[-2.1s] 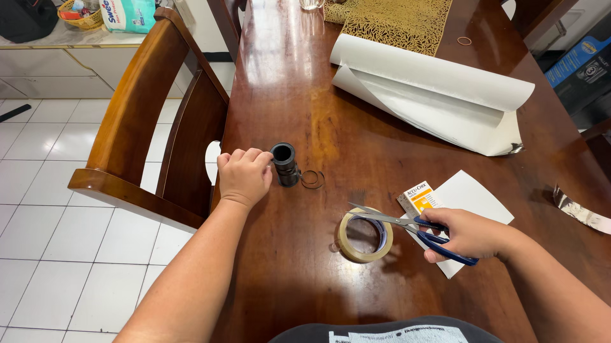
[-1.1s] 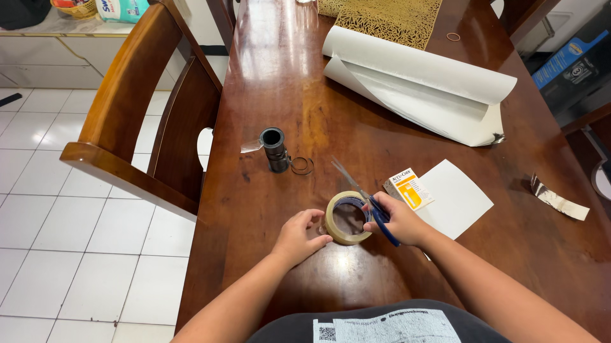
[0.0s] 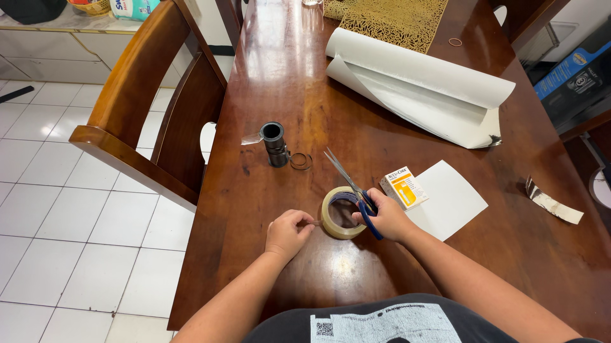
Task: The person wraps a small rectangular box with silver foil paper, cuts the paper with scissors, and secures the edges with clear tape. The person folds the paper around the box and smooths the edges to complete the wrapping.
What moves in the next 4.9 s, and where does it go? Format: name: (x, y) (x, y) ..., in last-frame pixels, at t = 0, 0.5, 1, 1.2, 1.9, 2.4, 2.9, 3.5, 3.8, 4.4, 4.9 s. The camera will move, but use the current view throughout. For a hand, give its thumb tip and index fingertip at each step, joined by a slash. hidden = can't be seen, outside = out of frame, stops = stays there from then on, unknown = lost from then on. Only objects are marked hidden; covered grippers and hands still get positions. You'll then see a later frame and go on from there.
blue-handled scissors: (358, 191) (358, 192) (358, 192) (358, 192) (349, 199) (320, 219) (312, 224) (306, 228) stops
strip of clear tape: hidden hidden hidden hidden (315, 230) hidden hidden hidden hidden hidden (304, 236)
left hand: (312, 226)/(310, 222) (309, 229)/(308, 222) (307, 229)/(306, 225) (308, 229)/(306, 228) (308, 233)/(302, 234) (307, 234)/(302, 233) (307, 235)/(301, 233) stops
right hand: (353, 217)/(362, 206) (354, 218)/(363, 207) (353, 218)/(363, 209) (353, 219)/(363, 208) (380, 213)/(373, 185) (337, 205)/(333, 195) (337, 209)/(335, 198) (331, 214)/(332, 205) (326, 215)/(330, 208) (328, 221)/(332, 216) (332, 220)/(333, 208)

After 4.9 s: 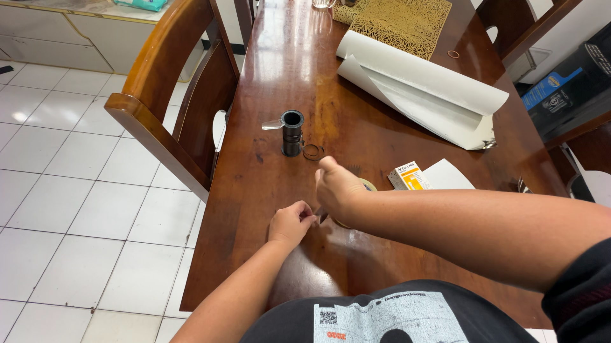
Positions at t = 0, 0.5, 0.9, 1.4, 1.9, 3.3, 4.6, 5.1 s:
blue-handled scissors: (321, 212) (344, 174) (370, 171) (382, 159) (371, 137) (379, 142) (375, 186) (339, 196)
strip of clear tape: (314, 221) (280, 176) (269, 101) (281, 113) (280, 114) hidden (274, 107) (274, 107)
left hand: (315, 217)/(308, 216) (277, 176)/(272, 179) (267, 95)/(266, 94) (273, 102)/(274, 105) (271, 106)/(272, 110) (268, 110)/(277, 109) (320, 214)/(315, 213) (318, 215)/(315, 214)
right hand: (348, 205)/(348, 194) (365, 204)/(368, 166) (380, 200)/(389, 177) (380, 183)/(395, 169) (364, 157)/(371, 152) (372, 158)/(377, 156) (402, 207)/(395, 174) (366, 192)/(356, 175)

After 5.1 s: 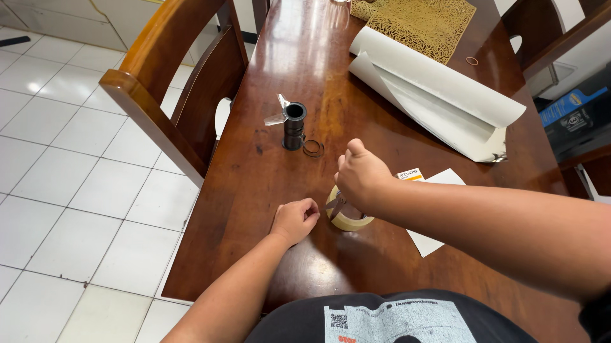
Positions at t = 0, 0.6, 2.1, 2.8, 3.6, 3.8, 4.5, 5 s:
blue-handled scissors: (340, 199) (327, 206) (345, 175) (341, 186) (337, 177) stops
strip of clear tape: hidden hidden hidden (311, 154) (310, 122) (308, 104) (295, 99) (293, 98)
left hand: (316, 215)/(314, 214) (315, 215)/(314, 212) (291, 199)/(288, 200) (295, 160)/(291, 160) (298, 127)/(296, 105) (288, 121)/(290, 98) (290, 125)/(291, 112) (285, 122)/(292, 117)
right hand: (368, 197)/(359, 178) (353, 199)/(356, 185) (370, 205)/(368, 166) (343, 177)/(349, 181) (321, 123)/(324, 126) (314, 104)/(325, 103) (299, 105)/(311, 96) (299, 107)/(306, 96)

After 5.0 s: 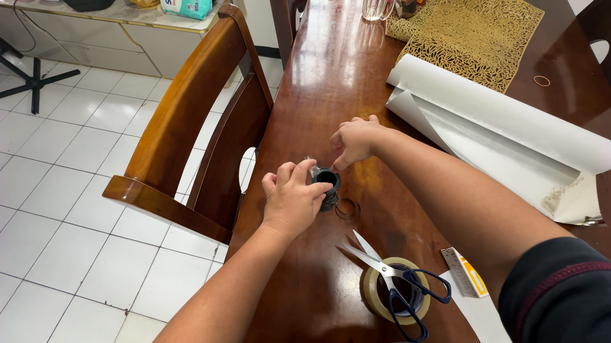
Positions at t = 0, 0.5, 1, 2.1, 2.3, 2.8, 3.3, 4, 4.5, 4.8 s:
blue-handled scissors: (386, 271) (386, 271) (386, 271) (386, 271) (386, 271) (404, 265) (390, 271) (351, 279) (358, 272) (358, 272)
roll of clear tape: (396, 291) (396, 291) (396, 291) (396, 291) (396, 291) (412, 275) (390, 278) (352, 292) (366, 291) (366, 291)
small white and orange box: (464, 272) (464, 272) (464, 272) (464, 272) (464, 272) (464, 272) (481, 262) (526, 281) (523, 293) (524, 294)
cut sheet of white-backed foil paper: (479, 314) (479, 314) (479, 314) (479, 314) (479, 314) (479, 314) (479, 314) (479, 314) (526, 313) (533, 309)
left hand: (320, 198)/(328, 192) (319, 196)/(326, 191) (318, 195)/(326, 190) (319, 200)/(327, 184) (334, 209)/(340, 188) (424, 316)/(434, 302) (426, 339)/(430, 320) (420, 336)/(428, 320) (469, 309)/(439, 287) (469, 300)/(451, 286)
right hand: (336, 175)/(344, 157) (336, 172)/(345, 152) (337, 168)/(353, 160) (362, 152)/(371, 137) (427, 172)/(435, 167) (488, 299)/(498, 293) (482, 280)/(505, 251) (539, 298)/(540, 287) (523, 309)/(547, 284) (516, 315)/(536, 277)

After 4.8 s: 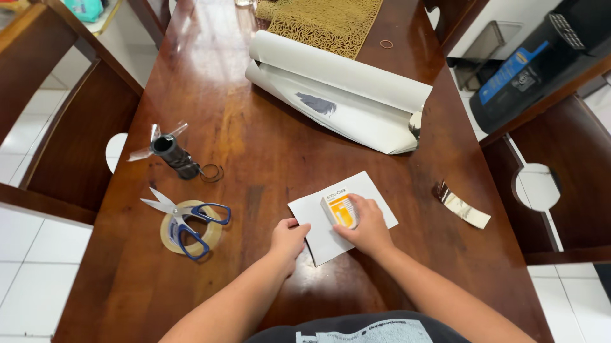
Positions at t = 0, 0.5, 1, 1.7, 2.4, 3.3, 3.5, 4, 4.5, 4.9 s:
small white and orange box: (340, 210) (321, 221) (311, 224) (318, 231) (317, 234) (320, 232) (321, 231) (322, 232) (320, 230) (318, 228)
cut sheet of white-backed foil paper: (340, 218) (321, 227) (314, 230) (327, 229) (323, 228) (323, 227) (324, 227) (325, 227) (333, 229) (317, 229)
left hand: (309, 227)/(301, 222) (278, 234)/(279, 227) (279, 232)/(279, 225) (303, 226)/(301, 222) (306, 227)/(302, 223) (310, 244)/(314, 229) stops
right hand: (336, 229)/(351, 195) (331, 248)/(325, 213) (325, 249)/(317, 217) (326, 253)/(318, 207) (324, 256)/(313, 211) (324, 253)/(318, 207) (324, 251)/(318, 206) (331, 249)/(328, 202) (353, 231)/(358, 224) (328, 237)/(327, 220)

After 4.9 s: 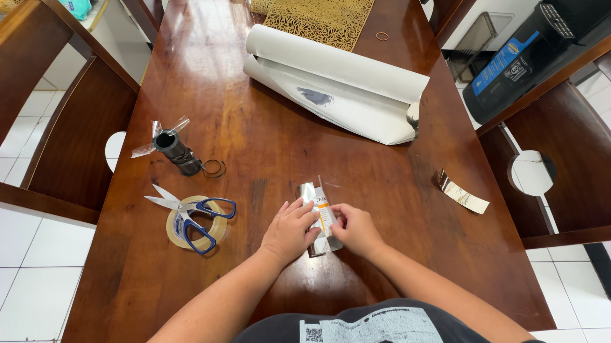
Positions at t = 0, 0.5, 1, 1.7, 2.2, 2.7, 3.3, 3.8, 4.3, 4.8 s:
cut sheet of white-backed foil paper: (323, 218) (318, 218) (318, 217) (319, 218) (321, 218) (336, 216) (335, 224) (331, 228) (331, 230) (327, 235)
black cylinder with key rings: (178, 153) (178, 153) (178, 153) (178, 153) (178, 153) (178, 153) (178, 153) (178, 153) (181, 139) (183, 141)
strip of clear tape: (180, 125) (180, 125) (180, 125) (180, 125) (180, 125) (180, 125) (179, 118) (174, 119) (180, 114) (208, 104)
right hand: (333, 226)/(332, 210) (331, 235)/(321, 220) (327, 243)/(319, 214) (330, 255)/(321, 214) (330, 251)/(322, 212) (342, 192)/(347, 169) (194, 116)/(202, 119) (183, 119)/(191, 115) (187, 114)/(195, 106) (181, 131)/(198, 105)

